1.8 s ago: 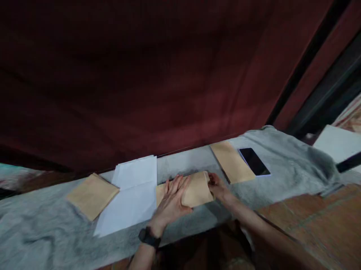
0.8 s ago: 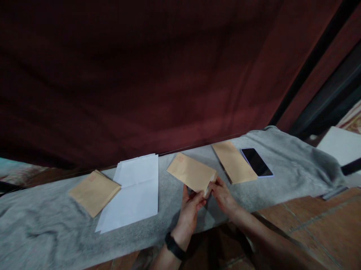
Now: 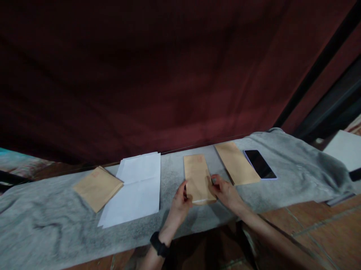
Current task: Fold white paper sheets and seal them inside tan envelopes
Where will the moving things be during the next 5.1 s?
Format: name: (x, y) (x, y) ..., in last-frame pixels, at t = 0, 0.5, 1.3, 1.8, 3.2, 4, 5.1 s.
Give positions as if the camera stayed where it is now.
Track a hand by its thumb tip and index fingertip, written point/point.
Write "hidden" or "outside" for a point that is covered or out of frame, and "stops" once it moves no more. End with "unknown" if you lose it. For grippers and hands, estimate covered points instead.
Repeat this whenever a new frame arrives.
tan envelope: (199, 178) (196, 177) (197, 180) (198, 178) (198, 184) (198, 193) (197, 184)
left hand: (192, 199)/(189, 182) (197, 190)/(198, 181) (204, 170)/(205, 162) (209, 190)/(209, 178) (207, 189)/(207, 175) (211, 231)/(213, 205) (204, 190)/(206, 181)
right hand: (212, 186)/(210, 179) (202, 197)/(197, 183) (208, 192)/(199, 186) (213, 184)/(207, 186) (211, 185)/(207, 186) (210, 186)/(204, 182) (209, 184)/(203, 178)

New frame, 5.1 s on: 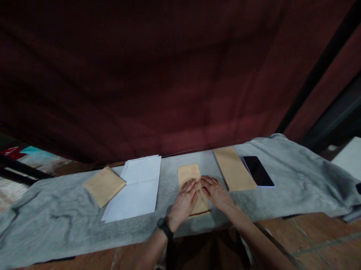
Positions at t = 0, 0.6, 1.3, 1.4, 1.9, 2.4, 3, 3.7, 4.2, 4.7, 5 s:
left hand: (198, 194)/(201, 186) (199, 190)/(200, 179) (197, 212)/(202, 197) (196, 210)/(198, 195) (190, 211)/(187, 192) (185, 200)/(176, 186) (196, 202)/(194, 186) (197, 196)/(198, 184) (201, 173)/(203, 165) (204, 195)/(205, 182) (205, 209)/(207, 192)
right hand: (204, 189)/(199, 183) (205, 189)/(199, 182) (206, 189)/(200, 182) (205, 190)/(199, 182) (194, 211)/(190, 194) (191, 225)/(190, 195) (205, 191)/(204, 180) (196, 216)/(194, 199) (199, 209)/(194, 198) (209, 191)/(202, 188) (208, 189)/(202, 188)

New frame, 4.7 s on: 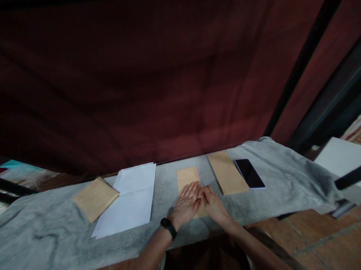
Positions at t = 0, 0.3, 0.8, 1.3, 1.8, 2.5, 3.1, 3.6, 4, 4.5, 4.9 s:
tan envelope: (191, 191) (191, 191) (190, 191) (190, 192) (189, 191) (189, 192) (191, 192) (191, 193) (190, 193) (194, 177) (204, 180)
left hand: (200, 201)/(201, 187) (201, 215)/(203, 198) (209, 244)/(207, 211) (207, 255)/(207, 215) (199, 247)/(206, 217) (192, 201)/(195, 191) (192, 190)/(192, 179) (183, 197)/(182, 186) (180, 198)/(179, 190) (183, 196)/(183, 188) (197, 202)/(193, 189)
right hand: (205, 196)/(198, 194) (204, 194)/(198, 194) (192, 195)/(190, 184) (191, 184)/(192, 173) (195, 201)/(190, 189) (198, 242)/(189, 217) (200, 242)/(190, 220) (203, 227)/(196, 211) (196, 219)/(194, 206) (206, 198)/(201, 196) (205, 196)/(205, 199)

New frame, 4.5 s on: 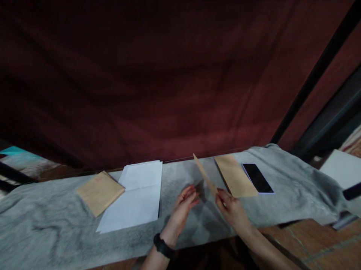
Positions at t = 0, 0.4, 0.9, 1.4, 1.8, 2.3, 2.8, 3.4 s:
tan envelope: (205, 176) (216, 180) (207, 186) (203, 189) (203, 189) (213, 174) (206, 190) (202, 193)
left hand: (196, 194)/(194, 187) (209, 202)/(202, 189) (204, 209)/(200, 195) (201, 211)/(190, 194) (201, 210)/(196, 198) (205, 197)/(204, 190) (205, 206)/(202, 197) (203, 199)/(202, 189)
right hand: (218, 198)/(212, 196) (219, 196)/(217, 199) (218, 201)/(218, 203) (209, 220)/(204, 200) (212, 215)/(214, 196) (223, 193)/(216, 186) (219, 198)/(216, 191) (207, 222)/(203, 203)

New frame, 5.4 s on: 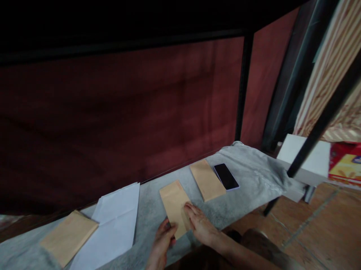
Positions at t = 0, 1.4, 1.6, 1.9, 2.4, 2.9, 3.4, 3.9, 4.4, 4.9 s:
tan envelope: (177, 208) (205, 176) (205, 179) stops
white paper sheet: (111, 224) (111, 224) (111, 224) (111, 224) (108, 229) (160, 213) (171, 205) stops
left hand: (178, 224)/(173, 220) (203, 194)/(201, 185) (201, 199)/(198, 188) (166, 214)/(165, 203) (130, 236)/(134, 226) (182, 228)/(183, 220) (178, 221)/(172, 207) (176, 220)/(172, 206) (167, 223)/(162, 210) (162, 226)/(155, 215)
right hand: (194, 224)/(183, 209) (212, 193)/(206, 188) (211, 191)/(206, 186) (207, 194)/(202, 189) (193, 205)/(188, 202) (180, 206)/(179, 200) (189, 198)/(187, 190) (175, 211)/(172, 200) (175, 218)/(177, 202) (184, 214)/(186, 198)

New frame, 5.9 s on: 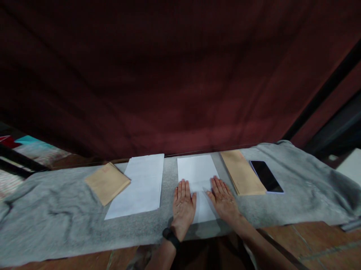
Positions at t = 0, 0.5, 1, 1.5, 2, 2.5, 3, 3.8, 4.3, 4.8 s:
white paper sheet: (200, 184) (200, 186) (201, 186) (200, 185) (201, 185) (200, 184) (201, 185) (201, 193) stops
left hand: (192, 195)/(187, 183) (185, 196)/(180, 185) (200, 196)/(199, 182) (190, 195)/(184, 183) (202, 194)/(201, 180) (199, 195)/(196, 182) (196, 198)/(191, 184) (197, 199)/(195, 187) (211, 184)/(207, 175) (194, 171)/(191, 163)
right hand: (209, 193)/(212, 180) (214, 196)/(218, 182) (206, 200)/(204, 186) (213, 200)/(217, 185) (211, 195)/(210, 183) (211, 199)/(213, 184) (216, 201)/(219, 185) (209, 198)/(207, 185) (207, 202)/(204, 188) (205, 200)/(204, 187)

